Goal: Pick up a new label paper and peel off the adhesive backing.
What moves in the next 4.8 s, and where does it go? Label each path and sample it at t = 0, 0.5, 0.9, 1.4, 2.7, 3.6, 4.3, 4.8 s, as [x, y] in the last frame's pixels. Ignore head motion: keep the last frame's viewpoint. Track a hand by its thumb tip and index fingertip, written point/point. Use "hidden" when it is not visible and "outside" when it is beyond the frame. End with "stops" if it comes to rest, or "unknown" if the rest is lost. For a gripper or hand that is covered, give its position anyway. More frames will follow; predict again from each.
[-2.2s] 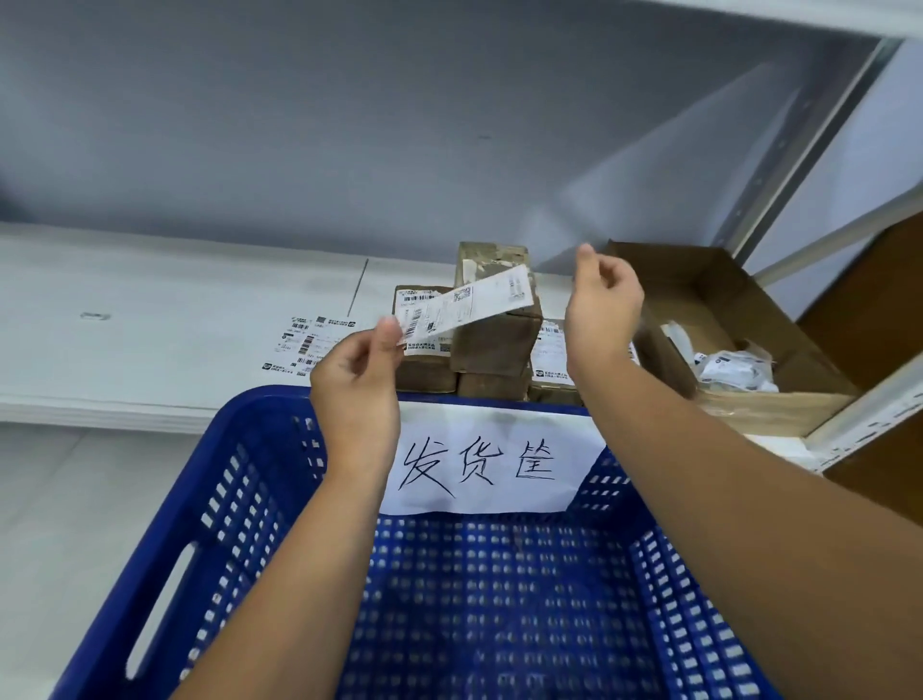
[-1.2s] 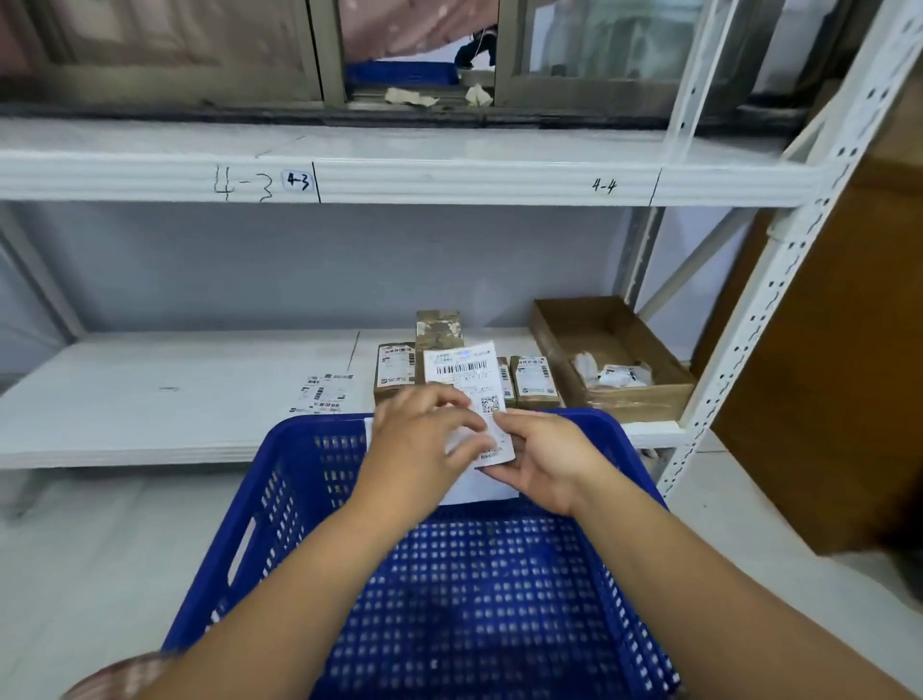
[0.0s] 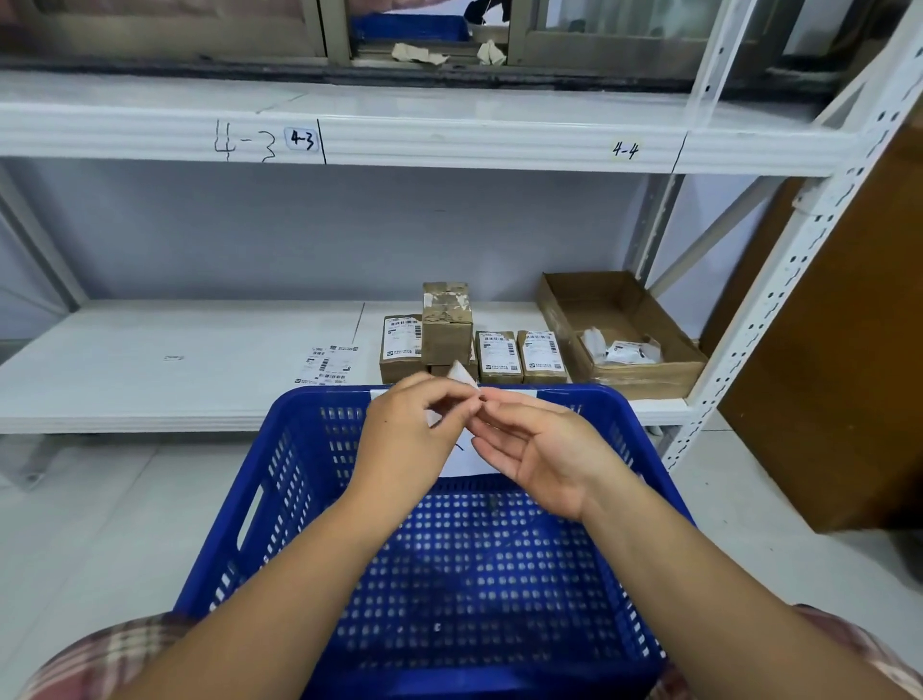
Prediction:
white shipping label: [460, 381] [476, 419] [486, 418] [485, 412] [476, 412] [480, 400] [482, 401] [488, 461]
left hand: [473, 401]/[483, 396] [449, 381]/[459, 381] [430, 388]/[442, 381] [416, 384]/[424, 381] [484, 414]/[480, 391] [469, 414]/[479, 399] [471, 419]/[478, 408] [473, 410]/[485, 420]
right hand: [480, 408]/[466, 392] [486, 377]/[502, 374] [524, 392]/[525, 385] [540, 378]/[541, 376] [485, 412]/[471, 410] [491, 396]/[477, 402] [486, 412]/[477, 408] [481, 415]/[477, 412]

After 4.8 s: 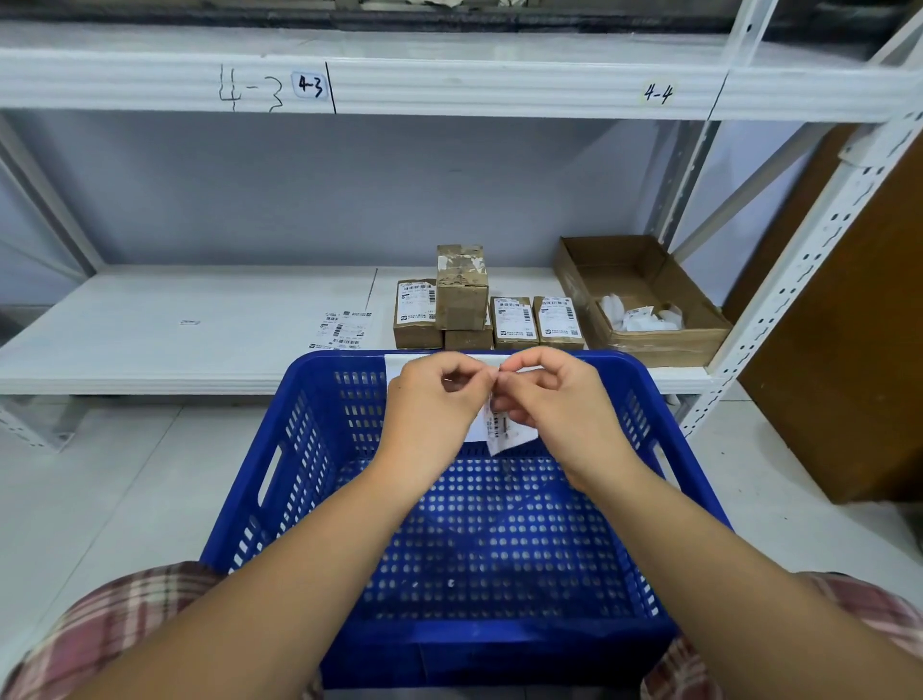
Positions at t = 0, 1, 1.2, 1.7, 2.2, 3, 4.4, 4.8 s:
white shipping label: [505, 421] [525, 398] [532, 397] [536, 399] [532, 391] [497, 371] [500, 401] [515, 371]
white label backing paper: hidden hidden hidden hidden hidden [481, 375] [500, 471] [487, 434]
left hand: [490, 371]/[502, 380] [479, 361]/[496, 367] [481, 366]/[498, 370] [484, 373]/[501, 377] [485, 371]/[493, 374] [447, 363]/[463, 369] [513, 402]/[488, 377] [454, 369]/[467, 376]
right hand: [499, 375]/[495, 372] [490, 370]/[481, 354] [489, 371]/[480, 355] [487, 372]/[483, 359] [499, 368]/[505, 363] [526, 356]/[509, 363] [525, 364]/[509, 366] [465, 388]/[468, 388]

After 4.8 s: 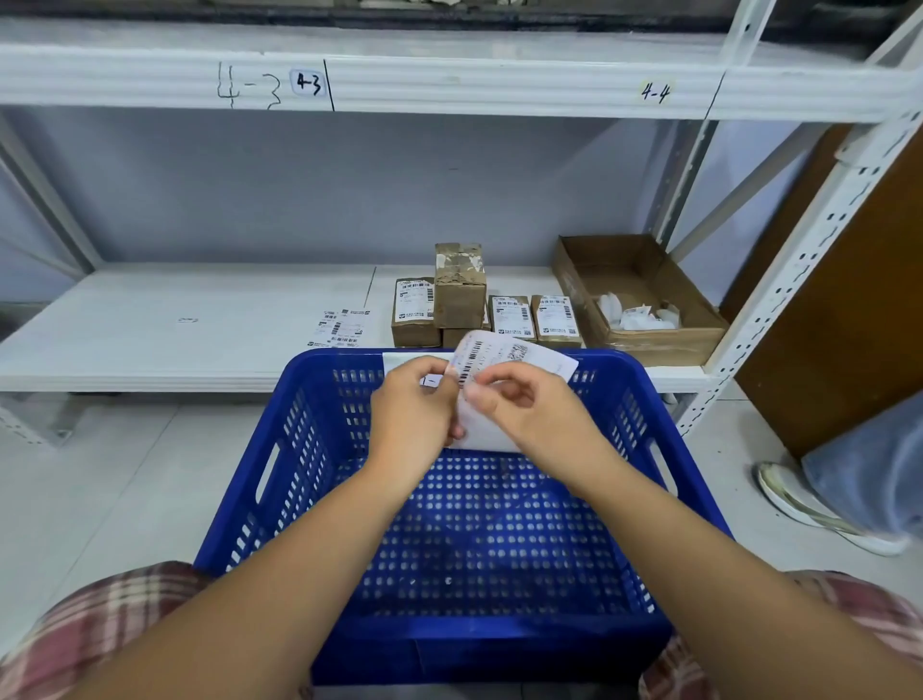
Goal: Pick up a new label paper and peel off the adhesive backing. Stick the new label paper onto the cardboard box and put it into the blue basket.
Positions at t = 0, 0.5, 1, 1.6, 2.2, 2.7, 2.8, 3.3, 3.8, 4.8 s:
white shipping label: [512, 368] [471, 342] [540, 350] [532, 376] [516, 350] [526, 358] [528, 342] [548, 333] [547, 329] [530, 322]
white label backing paper: [483, 430] [576, 352] [634, 321] [616, 306] stops
cardboard box with torn label residue: [459, 284] [459, 284] [459, 284] [459, 284] [459, 284] [459, 284] [459, 284] [461, 269] [458, 271] [480, 301]
left hand: [451, 367]/[464, 374] [439, 333]/[441, 341] [509, 340]/[511, 345] [505, 368]/[509, 371] [486, 324]/[490, 332] [433, 291]/[442, 305] [443, 292]/[439, 296] [492, 284]/[422, 271] [485, 281]/[419, 266] [528, 387]/[467, 300]
right hand: [462, 385]/[464, 385] [584, 349]/[578, 346] [658, 331]/[647, 318] [597, 333]/[621, 317] [521, 312]/[514, 313] [532, 347]/[529, 347] [538, 334]/[534, 335] [561, 332]/[555, 333] [561, 327]/[557, 321] [543, 306]/[511, 290]

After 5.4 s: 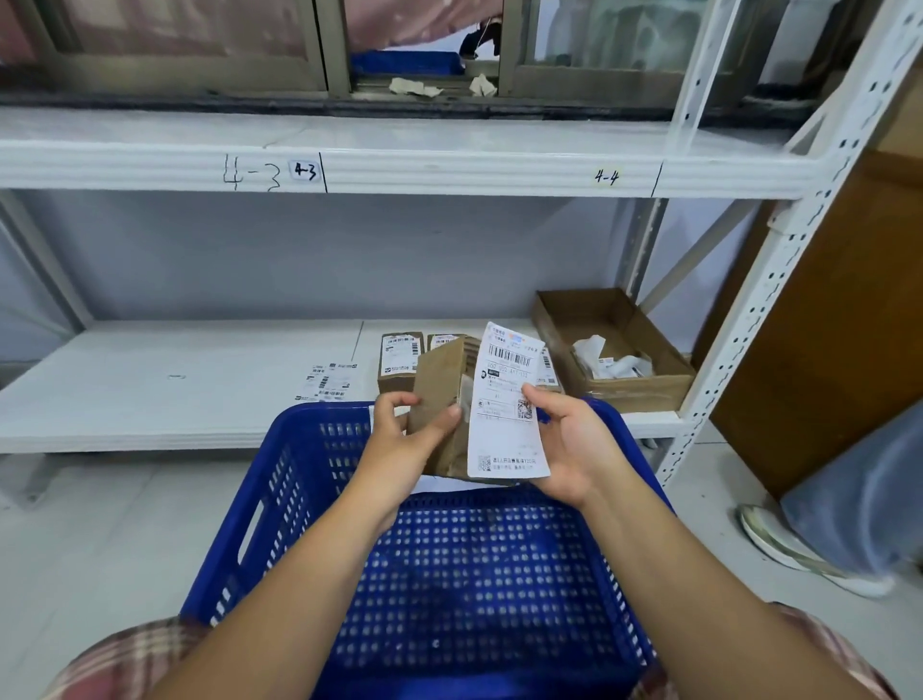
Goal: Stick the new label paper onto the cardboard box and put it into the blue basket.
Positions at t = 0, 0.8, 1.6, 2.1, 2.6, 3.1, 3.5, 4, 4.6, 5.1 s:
white shipping label: [508, 403] [508, 407] [506, 411] [507, 415] [509, 416] [506, 413] [507, 412] [506, 414] [502, 418] [502, 423]
cardboard box with torn label residue: [454, 404] [477, 410] [479, 415] [482, 418] [484, 419] [487, 419] [490, 418] [490, 420] [486, 424] [487, 429]
left hand: [457, 404]/[430, 394] [468, 408]/[438, 381] [473, 412]/[439, 385] [481, 417]/[442, 387] [479, 419]/[443, 387] [452, 391]/[456, 395] [498, 432]/[451, 388] [458, 402]/[455, 393] [461, 395]/[444, 392] [461, 411]/[435, 401]
right hand: [513, 392]/[493, 387] [523, 383]/[510, 386] [517, 389]/[509, 393] [521, 389]/[516, 392] [521, 388]/[516, 391] [522, 386]/[515, 395] [523, 383]/[517, 396] [523, 386]/[513, 389] [517, 391]/[508, 392] [519, 390]/[510, 404]

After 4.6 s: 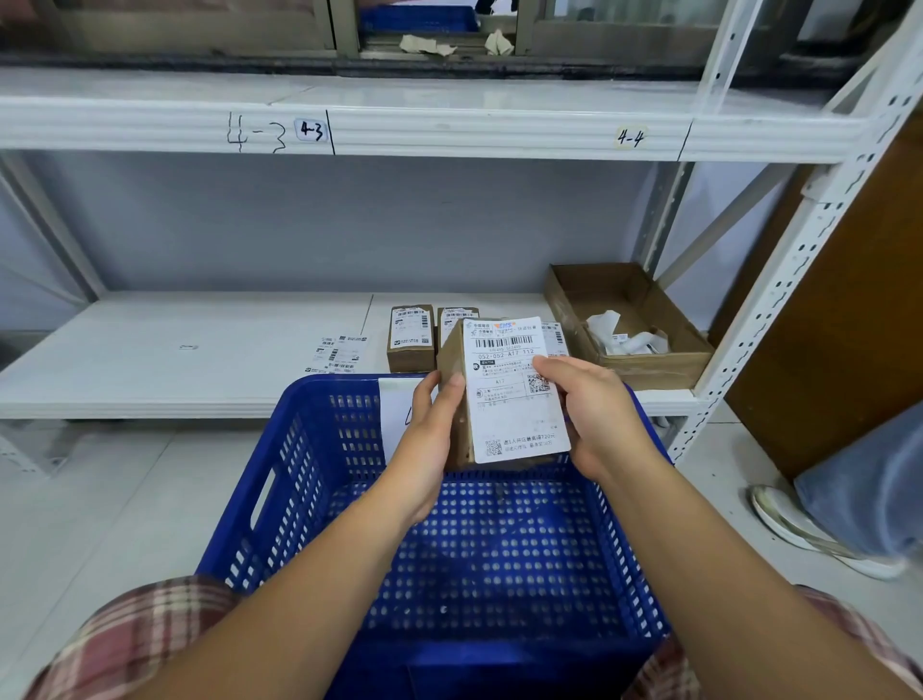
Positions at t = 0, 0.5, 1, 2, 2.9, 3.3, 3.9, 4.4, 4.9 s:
white shipping label: [513, 390] [514, 395] [501, 392] [489, 390] [467, 380] [430, 444] [449, 407] [420, 480] [370, 488]
cardboard box with torn label residue: [498, 395] [498, 401] [487, 398] [488, 399] [471, 405] [440, 455] [452, 427] [420, 486] [373, 490]
left hand: [472, 365]/[455, 362] [472, 381]/[445, 372] [456, 381]/[423, 372] [456, 371]/[451, 376] [457, 421]/[469, 391] [387, 377]/[438, 398] [433, 436]/[440, 422] [394, 505]/[399, 489] [345, 513]/[347, 503]
right hand: [530, 362]/[521, 364] [532, 361]/[523, 375] [520, 360]/[522, 361] [484, 386]/[506, 304] [493, 418]/[487, 341] [460, 471]/[445, 381] [474, 417]/[475, 409] [434, 506]/[431, 497] [378, 520]/[379, 500]

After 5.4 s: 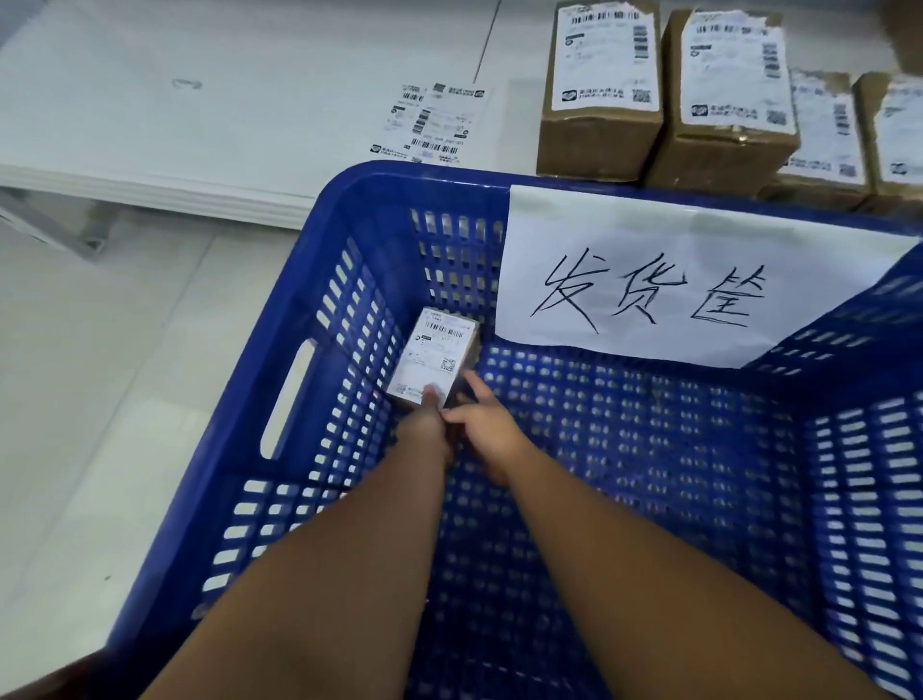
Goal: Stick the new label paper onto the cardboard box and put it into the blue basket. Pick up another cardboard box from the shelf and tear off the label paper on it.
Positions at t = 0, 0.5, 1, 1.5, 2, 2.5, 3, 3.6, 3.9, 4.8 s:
cardboard box with torn label residue: [437, 362] [432, 363] [427, 363] [421, 376] stops
cardboard box with old label: [601, 87] [601, 87] [601, 87] [601, 87] [610, 69] outside hidden hidden hidden hidden
right hand: [447, 423]/[461, 374] [530, 391]/[533, 362] [509, 401]/[511, 375] [608, 302]/[597, 282] [706, 73]/[716, 33] outside unknown

